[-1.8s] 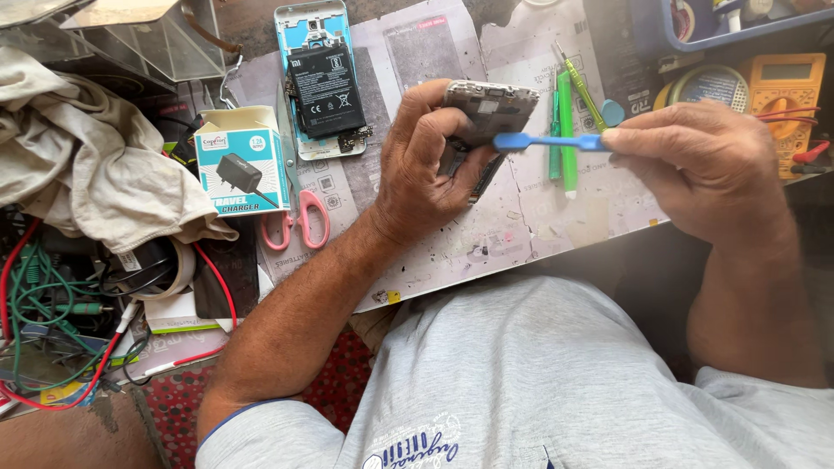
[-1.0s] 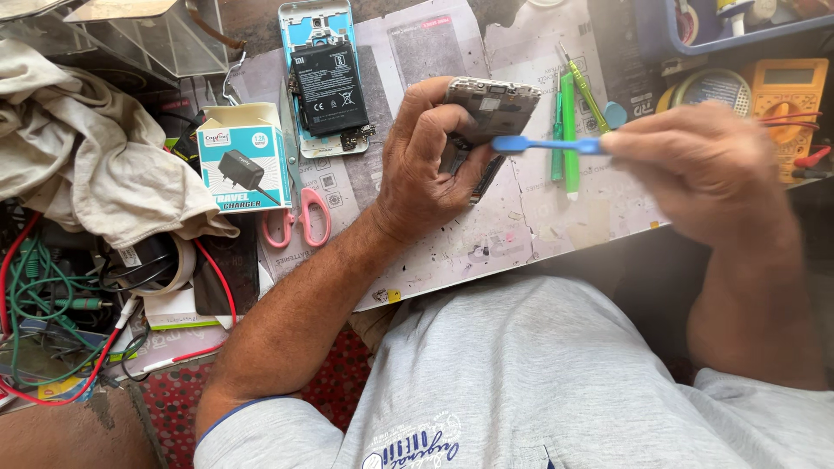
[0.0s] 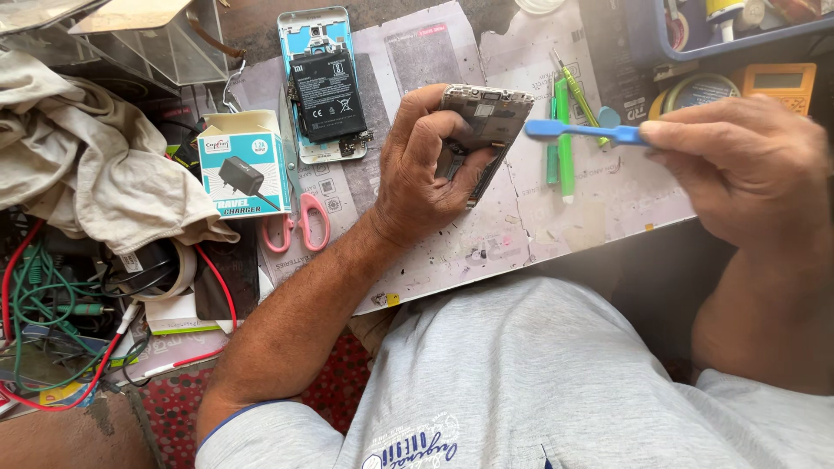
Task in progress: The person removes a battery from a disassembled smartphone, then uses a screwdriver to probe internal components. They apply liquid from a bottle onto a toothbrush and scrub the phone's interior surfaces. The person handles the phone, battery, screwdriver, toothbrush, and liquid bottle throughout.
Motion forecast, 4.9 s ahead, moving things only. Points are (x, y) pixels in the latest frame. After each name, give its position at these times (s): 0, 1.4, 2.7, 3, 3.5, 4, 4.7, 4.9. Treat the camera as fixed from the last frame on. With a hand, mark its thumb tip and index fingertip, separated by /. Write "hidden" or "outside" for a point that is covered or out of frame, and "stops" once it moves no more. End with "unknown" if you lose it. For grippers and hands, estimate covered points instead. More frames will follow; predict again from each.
disassembled smartphone frame: (478, 138) (478, 138) (477, 143) (475, 142) (472, 141) (470, 162) stops
blue toothbrush: (594, 130) (555, 145) (560, 139) (543, 148) (565, 136) (571, 111) (554, 134) (581, 101)
left hand: (494, 153)/(464, 129) (499, 149)/(463, 126) (498, 154)/(467, 129) (499, 153)/(464, 129) (476, 145)/(453, 112) (478, 158)/(447, 62) (478, 157)/(452, 59) (477, 160)/(454, 60)
right hand: (645, 147)/(650, 131) (606, 158)/(600, 147) (613, 156)/(603, 145) (605, 157)/(597, 148) (621, 150)/(624, 140) (609, 125)/(609, 122) (607, 142)/(600, 137) (627, 114)/(628, 112)

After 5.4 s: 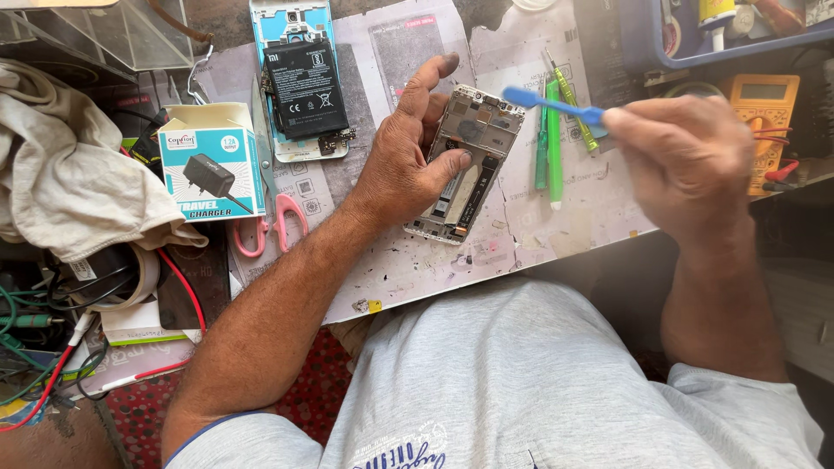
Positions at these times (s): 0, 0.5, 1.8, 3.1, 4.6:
blue toothbrush: (566, 108) (565, 109) (538, 116) (514, 103) (551, 89)
right hand: (615, 130)/(605, 123) (612, 121)/(602, 121) (599, 125)/(592, 122) (560, 116)/(549, 113) (598, 114)/(602, 106)

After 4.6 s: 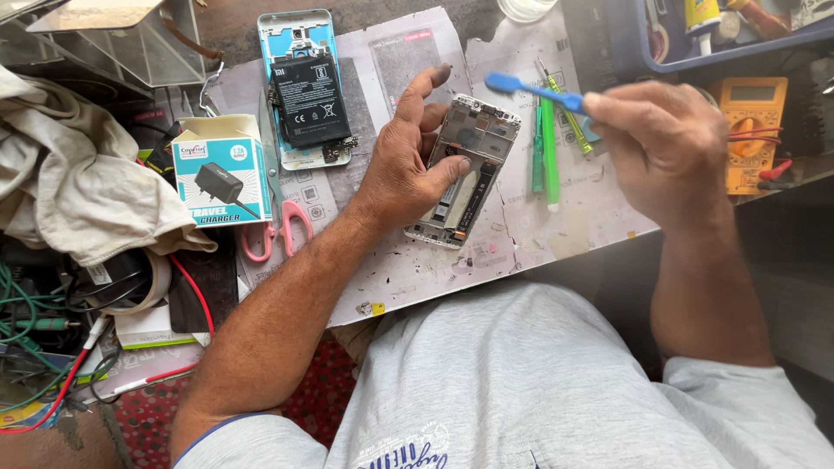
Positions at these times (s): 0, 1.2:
blue toothbrush: (546, 94) (533, 125)
right hand: (592, 118)/(596, 110) (583, 134)/(580, 127)

